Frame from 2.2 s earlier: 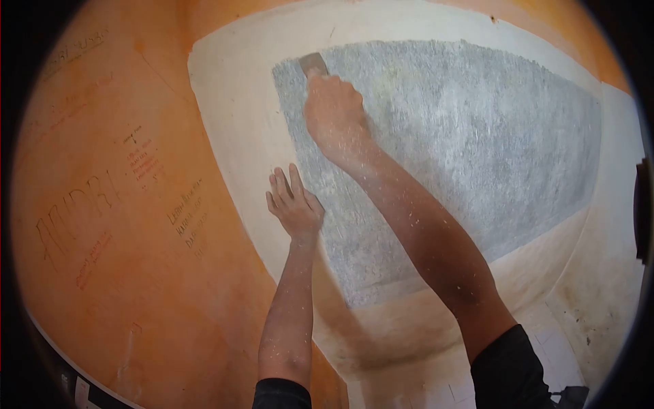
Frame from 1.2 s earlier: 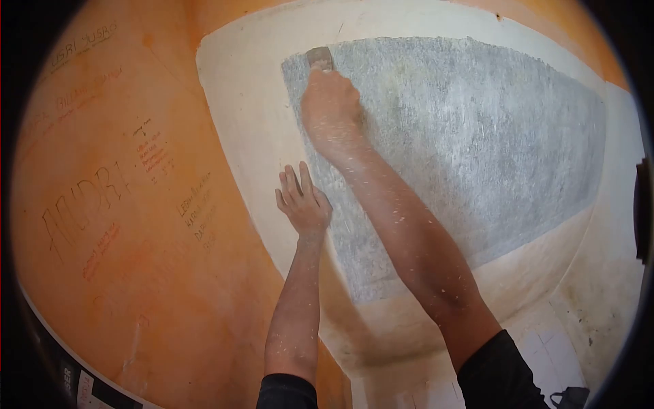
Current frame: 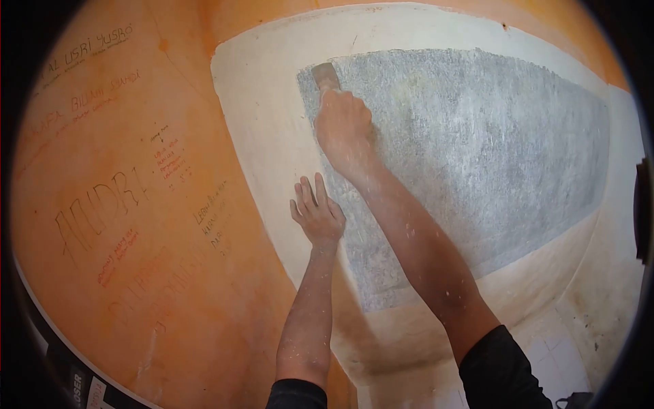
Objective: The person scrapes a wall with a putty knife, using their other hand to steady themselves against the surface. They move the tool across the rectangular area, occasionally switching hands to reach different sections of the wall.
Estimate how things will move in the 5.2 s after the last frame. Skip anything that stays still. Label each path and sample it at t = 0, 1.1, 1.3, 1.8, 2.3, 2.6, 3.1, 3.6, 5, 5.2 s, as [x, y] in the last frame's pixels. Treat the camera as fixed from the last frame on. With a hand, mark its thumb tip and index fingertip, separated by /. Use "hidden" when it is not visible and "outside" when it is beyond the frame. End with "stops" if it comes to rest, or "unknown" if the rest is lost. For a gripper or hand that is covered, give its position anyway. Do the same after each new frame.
metal putty knife with green handle: [329, 84] [326, 80] [326, 79] [332, 88] [328, 88] [322, 82] [317, 83] [316, 92] [331, 119] [328, 93]
right hand: [331, 105]/[330, 103] [326, 97]/[327, 96] [325, 95]/[326, 92] [331, 103]/[333, 103] [330, 107]/[332, 107] [322, 102]/[323, 100] [319, 103]/[320, 98] [320, 106]/[316, 96] [357, 141]/[339, 123] [425, 145]/[426, 122]

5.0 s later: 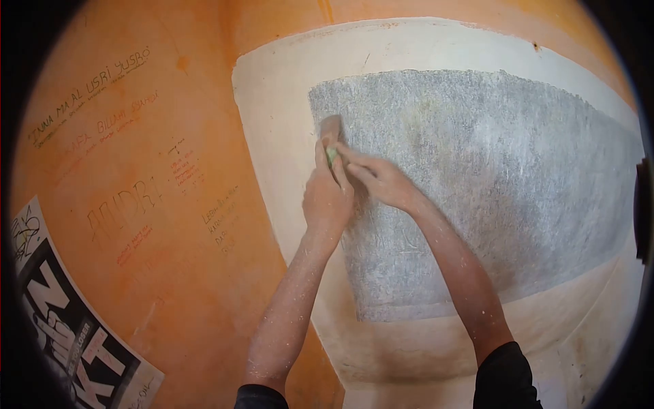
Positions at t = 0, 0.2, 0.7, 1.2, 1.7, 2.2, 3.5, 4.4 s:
metal putty knife with green handle: [331, 142] [328, 117] [311, 111] [306, 110] [307, 109] [308, 106] [339, 101] [311, 111]
left hand: [340, 159]/[316, 144] [330, 132]/[320, 118] [313, 123]/[307, 117] [308, 122]/[302, 113] [311, 123]/[304, 113] [312, 120]/[305, 112] [344, 111]/[334, 109] [312, 125]/[306, 115]
right hand: [354, 166]/[340, 146] [430, 174]/[433, 149] [441, 186]/[444, 162] stops

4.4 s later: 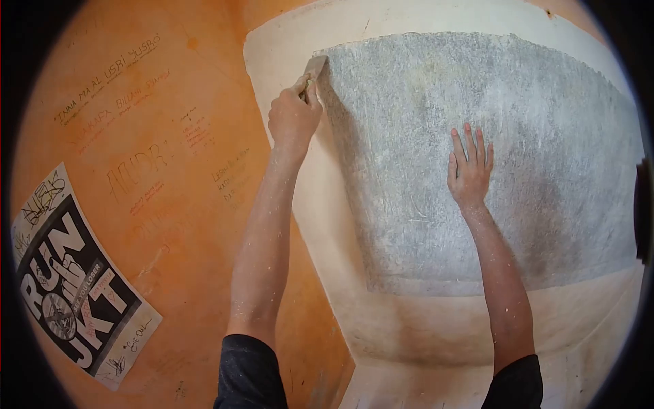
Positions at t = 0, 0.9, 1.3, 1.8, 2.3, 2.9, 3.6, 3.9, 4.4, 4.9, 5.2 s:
metal putty knife with green handle: [311, 76] [312, 71] [310, 73] [314, 68] [323, 66] [327, 71] [338, 67] [340, 63] [333, 63] [328, 65] [328, 68]
left hand: [311, 88]/[308, 79] [314, 84]/[307, 78] [314, 83]/[307, 78] [320, 79]/[313, 74] [329, 76]/[326, 79] [330, 78]/[325, 81] [343, 80]/[337, 81] [343, 73]/[337, 79] [343, 73]/[335, 80] [333, 74]/[328, 74] [329, 77]/[322, 75]

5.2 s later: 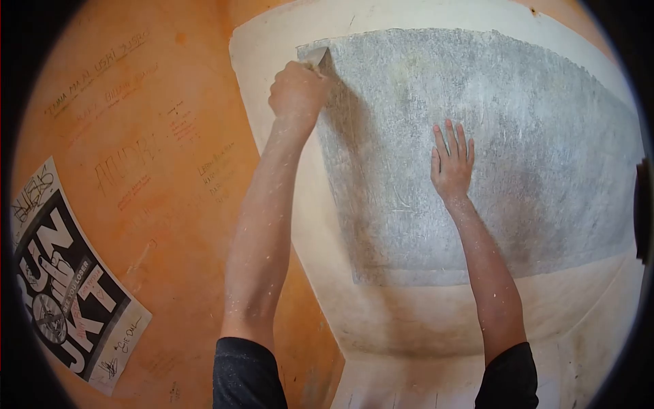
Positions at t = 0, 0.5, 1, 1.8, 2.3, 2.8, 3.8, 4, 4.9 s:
metal putty knife with green handle: [314, 62] [327, 61] [336, 57] [340, 55] [337, 52] [348, 57] [329, 71] [351, 69] [356, 53]
left hand: [315, 70]/[308, 69] [326, 69]/[318, 72] [342, 68]/[337, 72] [346, 66]/[340, 67] [344, 65]/[336, 62] [370, 72]/[345, 68] [337, 82]/[330, 75] [353, 76]/[345, 72] [358, 66]/[350, 61]

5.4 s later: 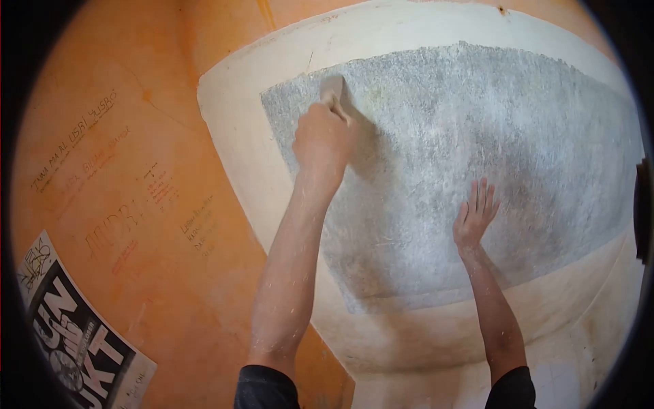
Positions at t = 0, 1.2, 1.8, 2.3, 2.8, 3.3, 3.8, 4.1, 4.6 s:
metal putty knife with green handle: [330, 96] [377, 77] [404, 84] [399, 85] [411, 77] [417, 68] [431, 72] [441, 74] [430, 76]
left hand: [338, 109]/[329, 105] [390, 87]/[379, 83] [411, 96]/[402, 97] [403, 93]/[394, 92] [417, 83]/[407, 86] [433, 88]/[424, 87] [442, 85]/[428, 83] [447, 78]/[436, 74] [440, 86]/[427, 82]
right hand: [463, 201]/[474, 181] [503, 184]/[506, 162] [499, 187]/[507, 163] unknown

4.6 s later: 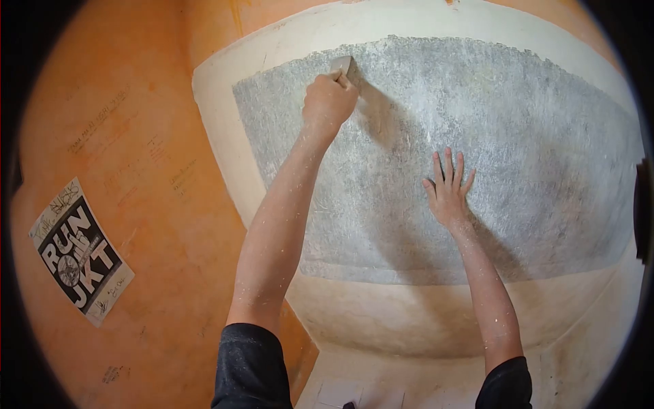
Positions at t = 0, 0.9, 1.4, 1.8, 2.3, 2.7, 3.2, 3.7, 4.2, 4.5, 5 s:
metal putty knife with green handle: [338, 73] [318, 66] [303, 61] [309, 74] [297, 80] [295, 75] [297, 187] [277, 137] [295, 201] [319, 240] [273, 142]
left hand: [343, 80]/[341, 77] [322, 75]/[323, 76] [306, 70]/[307, 71] [314, 86]/[310, 86] [297, 86]/[300, 81] [297, 83]/[296, 79] [302, 204]/[295, 182] [276, 154]/[275, 138] [296, 217]/[292, 203] [322, 260]/[314, 242] [272, 159]/[267, 145]

